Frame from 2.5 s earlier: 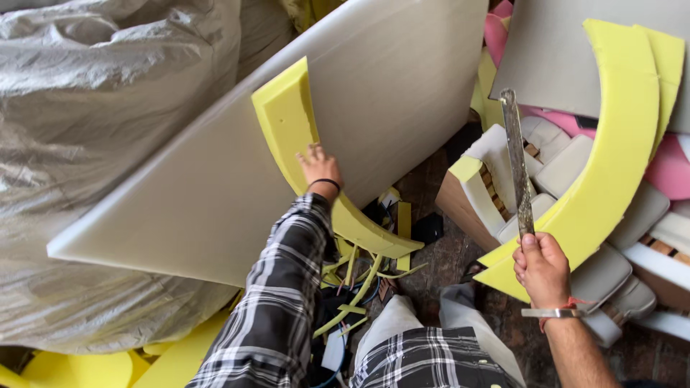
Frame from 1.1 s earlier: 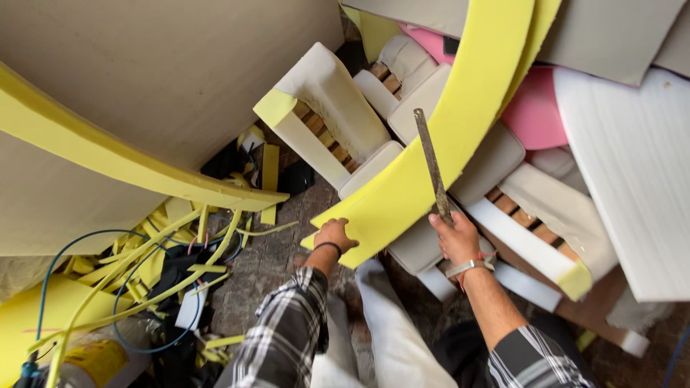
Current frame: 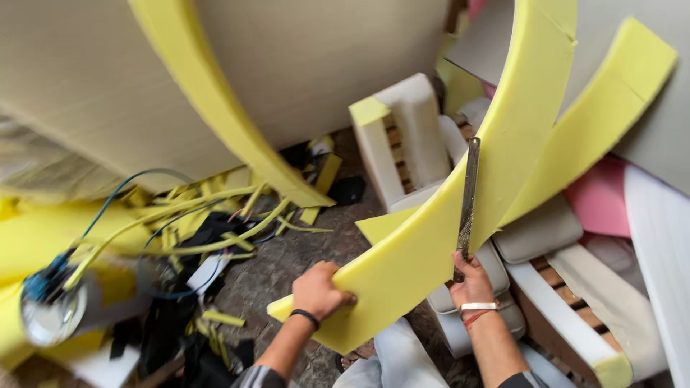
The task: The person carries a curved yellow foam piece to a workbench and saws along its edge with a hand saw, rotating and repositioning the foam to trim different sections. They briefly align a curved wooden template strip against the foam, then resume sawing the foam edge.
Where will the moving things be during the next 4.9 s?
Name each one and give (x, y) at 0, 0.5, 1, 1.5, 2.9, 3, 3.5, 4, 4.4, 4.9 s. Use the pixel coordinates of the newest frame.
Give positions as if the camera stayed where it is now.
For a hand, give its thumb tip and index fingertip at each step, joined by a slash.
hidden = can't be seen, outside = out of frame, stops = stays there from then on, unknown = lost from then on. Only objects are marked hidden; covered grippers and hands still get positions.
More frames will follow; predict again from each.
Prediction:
long metal saw blade: (468, 203) (195, 240) outside (12, 380) (67, 229) (69, 239) (47, 298) (0, 323) (20, 317) (15, 322)
curved yellow foam piece: (474, 205) outside hidden outside outside outside outside outside outside outside
left hand: (352, 301)/(339, 280) outside outside outside outside (3, 324)/outside (0, 349)/outside outside stops
right hand: (460, 247)/(460, 243) (217, 314)/(219, 310) outside (101, 379)/(105, 379) (116, 234)/(120, 244) (117, 239)/(122, 248) (103, 281)/(109, 289) (63, 303)/(71, 311) (67, 305)/(76, 312) (79, 305)/(88, 309)

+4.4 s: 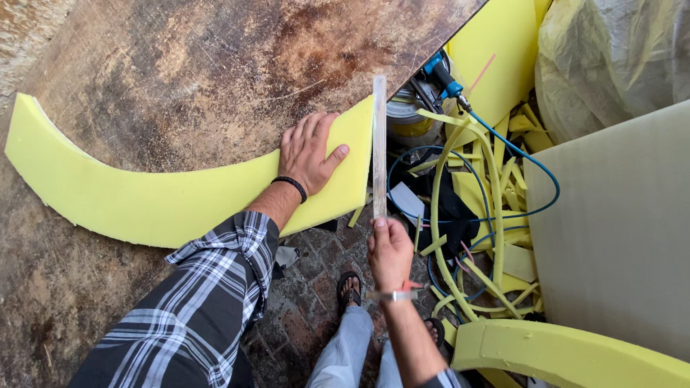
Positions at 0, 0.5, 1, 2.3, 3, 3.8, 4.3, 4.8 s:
long metal saw blade: (379, 151) (375, 147) (364, 147) (447, 154) (434, 125) (397, 142) (345, 207) (327, 221)
curved yellow foam piece: (178, 207) (181, 207) (180, 208) (233, 184) (249, 167) (254, 170) (261, 163) (272, 201)
left hand: (347, 147)/(333, 113) (348, 146)/(335, 112) (349, 143)/(338, 112) (389, 116)/(394, 82) (380, 117)/(387, 80) (384, 114)/(390, 78) (389, 104)/(389, 64) (330, 122)/(345, 79)
right hand: (381, 204)/(371, 210) (377, 218)/(370, 225) (374, 252)/(365, 261) (419, 219)/(408, 219) (401, 184)/(391, 186) (368, 205)/(360, 214) (327, 244)/(321, 249) (298, 269)/(293, 272)

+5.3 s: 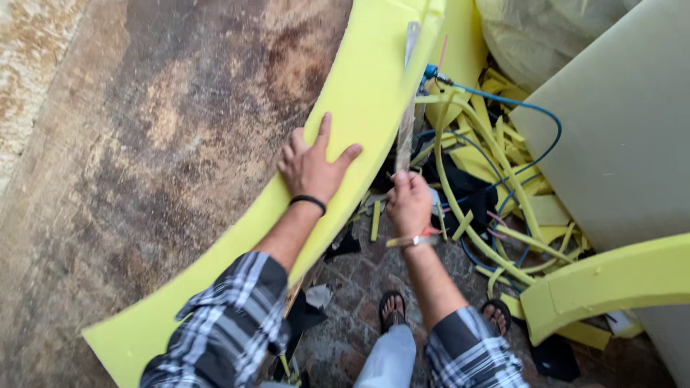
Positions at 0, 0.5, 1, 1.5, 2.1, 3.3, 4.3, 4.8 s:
long metal saw blade: (408, 108) (403, 98) (386, 132) (368, 201) (368, 195) (383, 154) (392, 112) (376, 195)
curved yellow foam piece: (329, 205) (340, 183) (349, 176) (338, 163) (340, 140) (358, 148) (359, 76) (363, 85)
left hand: (360, 150)/(326, 114) (363, 99)/(333, 81) (354, 69)/(331, 57) (340, 51)/(326, 55) (335, 193)/(311, 158) (308, 234)/(273, 215) (362, 105)/(342, 78) (353, 100)/(341, 74)
right hand: (398, 173)/(392, 184) (402, 174)/(397, 185) (387, 204)/(383, 215) (367, 253)/(362, 262) (367, 247)/(365, 258) (364, 256)/(359, 242) (396, 178)/(391, 189) (379, 248)/(373, 254)

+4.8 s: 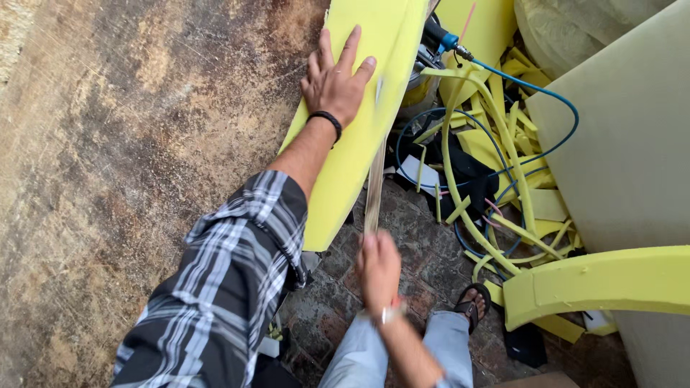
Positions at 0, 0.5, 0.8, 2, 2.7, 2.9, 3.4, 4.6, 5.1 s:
long metal saw blade: (376, 167) (351, 231) (348, 225) (408, 128) (363, 129) (410, 54) (552, 18) (394, 133) (411, 165)
curved yellow foam piece: (377, 43) (366, 82) (362, 97) (351, 82) (256, 64) (203, 120) (155, 197) (177, 179) (174, 181)
long thin yellow foam offcut: hidden hidden hidden outside (461, 65) (485, 38) outside (548, 27) (548, 27)
left hand: (365, 60)/(355, 28) (331, 160)/(329, 124) (331, 157)/(331, 124) (294, 261)/(292, 227) (377, 282)/(334, 255) (427, 247)/(365, 215) (382, 138)/(333, 105) (347, 154)/(294, 117) (351, 149)/(299, 113)
right hand: (372, 222)/(365, 228) (343, 268)/(338, 271) (335, 278)/(330, 287) (421, 208)/(408, 211) (390, 196)/(388, 201) (443, 113)/(435, 124) (576, 95)/(560, 106) (451, 195)/(450, 210) (466, 231)/(467, 247)

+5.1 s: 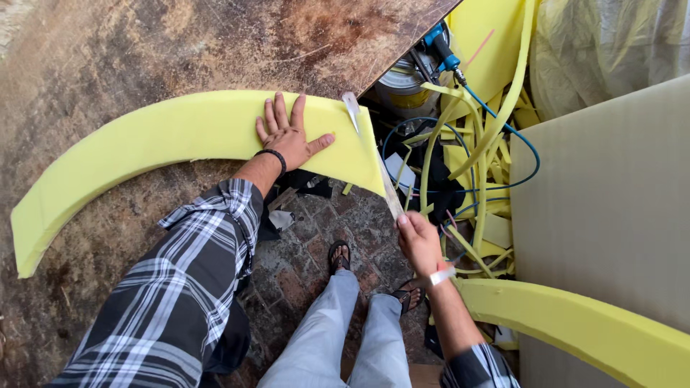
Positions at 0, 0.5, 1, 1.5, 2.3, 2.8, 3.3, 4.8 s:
long metal saw blade: (379, 167) (394, 206) (450, 196) (474, 182) (573, 4) outside (493, 25) (354, 129)
curved yellow foam piece: (178, 127) (176, 129) (152, 136) (294, 91) (336, 105) (340, 108) (333, 118) (303, 127)
left hand: (333, 140)/(299, 95) (342, 142)/(310, 95) (318, 161)/(331, 99) (438, 70)/outside (435, 50)/outside (420, 50)/outside (423, 48)/outside (346, 76)/(351, 40)
right hand: (405, 233)/(402, 246) (413, 262)/(406, 271) (423, 256)/(411, 255) (420, 237)/(416, 231) (513, 78)/(506, 81) (477, 70)/(467, 77) (432, 94)/(425, 100) (323, 179)/(321, 184)

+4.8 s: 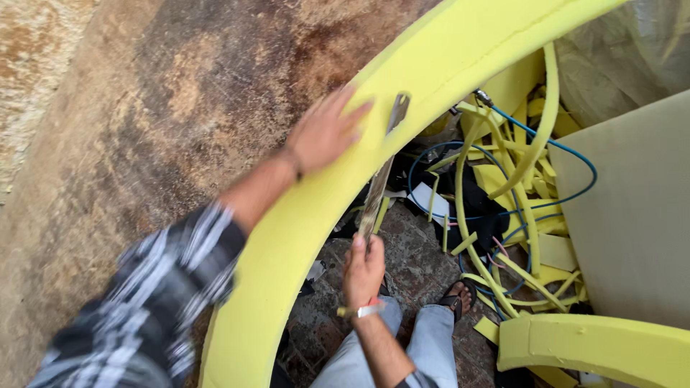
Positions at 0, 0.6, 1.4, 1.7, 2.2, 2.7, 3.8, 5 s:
long metal saw blade: (382, 172) (385, 141) (352, 147) (346, 230) (332, 250) (350, 201) (337, 311) (468, 234)
curved yellow foam piece: (329, 183) (345, 166) (371, 119) (359, 143) (327, 155) (349, 108) (340, 148) (387, 88)
left hand: (368, 123)/(366, 84) (348, 148)/(346, 110) (346, 103)/(341, 66) (338, 126)/(339, 96) (290, 273)/(278, 241) (323, 181)/(314, 149) (307, 171)/(296, 138) (335, 231)/(314, 195)
right hand: (357, 233)/(355, 237) (357, 222)/(354, 230) (342, 243)/(340, 245) (337, 297)/(335, 296) (327, 306)/(326, 309) (347, 266)/(348, 269) (342, 370)/(341, 375) (452, 307)/(445, 305)

